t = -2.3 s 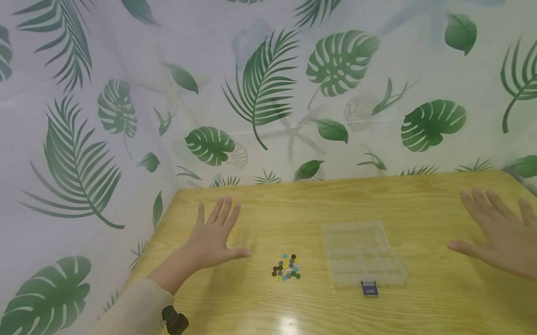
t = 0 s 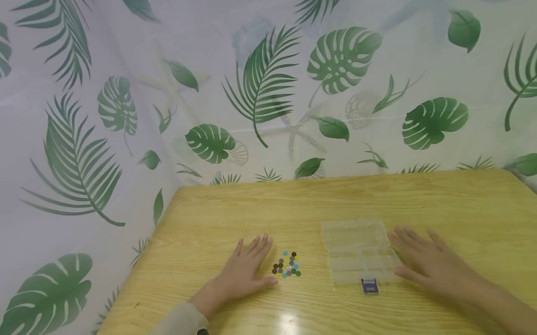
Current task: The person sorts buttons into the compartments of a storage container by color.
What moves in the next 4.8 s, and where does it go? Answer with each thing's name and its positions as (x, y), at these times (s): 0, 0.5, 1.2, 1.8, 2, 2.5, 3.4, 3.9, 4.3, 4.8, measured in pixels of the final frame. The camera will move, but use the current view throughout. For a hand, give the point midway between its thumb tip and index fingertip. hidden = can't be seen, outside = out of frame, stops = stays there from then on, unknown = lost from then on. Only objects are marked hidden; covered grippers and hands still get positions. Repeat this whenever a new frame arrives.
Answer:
dark brown button: (274, 271) (274, 271) (274, 271) (275, 270) (275, 270) (275, 270) (275, 269) (280, 264) (298, 262) (326, 254)

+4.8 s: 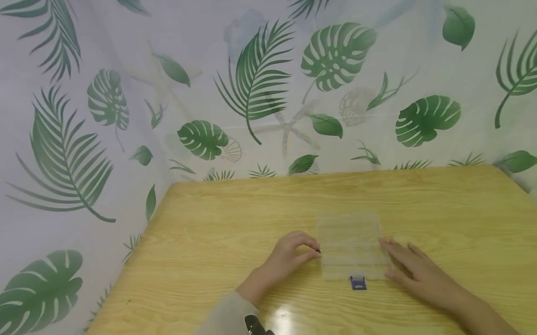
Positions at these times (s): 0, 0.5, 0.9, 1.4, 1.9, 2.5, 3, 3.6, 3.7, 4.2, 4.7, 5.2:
dark brown button: (319, 252) (362, 248) (377, 250) (380, 253) (377, 261) stops
left hand: (324, 247) (363, 243) (377, 245) (379, 246) (364, 248) (323, 246) (296, 241) (282, 253) (282, 257) (283, 264) stops

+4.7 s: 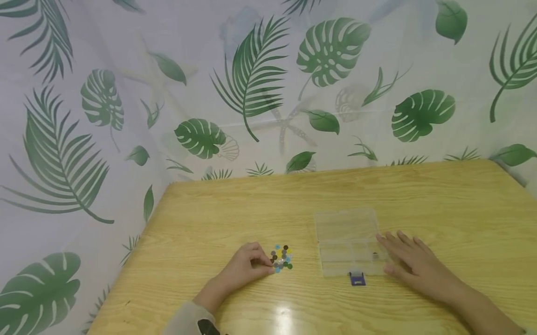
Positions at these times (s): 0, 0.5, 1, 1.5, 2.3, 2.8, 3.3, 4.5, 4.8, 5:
yellow button: (274, 268) (272, 267) (282, 264) (303, 260) (354, 255) (378, 255) (378, 267) stops
left hand: (281, 261) (280, 261) (289, 259) (308, 255) (354, 249) (375, 249) (372, 250) (296, 248) (278, 245) (275, 247)

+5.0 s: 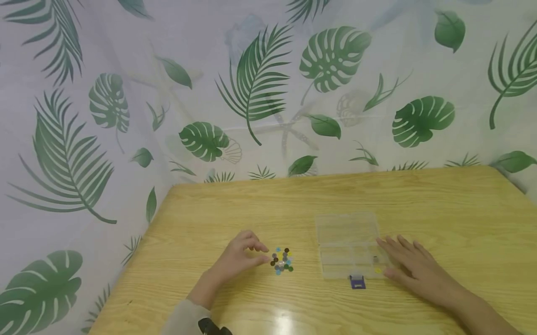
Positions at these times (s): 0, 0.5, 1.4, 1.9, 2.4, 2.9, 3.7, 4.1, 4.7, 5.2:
dark brown button: (273, 263) (272, 263) (274, 263) (273, 263) (279, 248) (296, 242) (346, 238) (367, 243) (378, 247) (375, 253)
left hand: (277, 250) (280, 256) (283, 258) (282, 256) (287, 245) (303, 239) (347, 235) (367, 240) (378, 242) (369, 246)

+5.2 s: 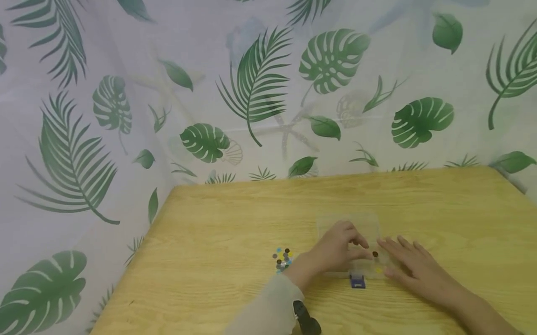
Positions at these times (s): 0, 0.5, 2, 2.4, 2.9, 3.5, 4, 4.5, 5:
gray-brown button: (274, 256) (274, 256) (275, 254) (276, 254) (276, 254) (279, 247) (303, 239) (330, 234) (358, 240)
left hand: (369, 246) (346, 243) (284, 247) (285, 249) (286, 250) (288, 242) (308, 236) (332, 231) (356, 234)

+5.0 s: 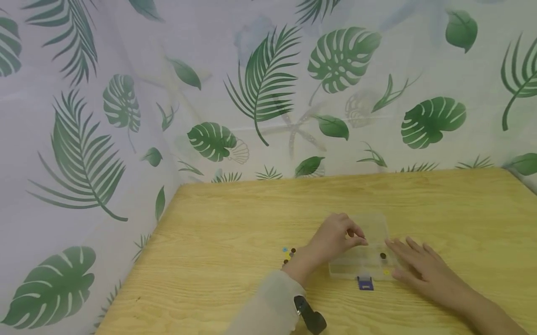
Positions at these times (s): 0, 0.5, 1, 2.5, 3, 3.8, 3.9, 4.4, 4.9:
gray-brown button: (366, 241) (372, 246) (367, 254) stops
left hand: (364, 236) (370, 240) (366, 240) (297, 233) (292, 240) (294, 242) stops

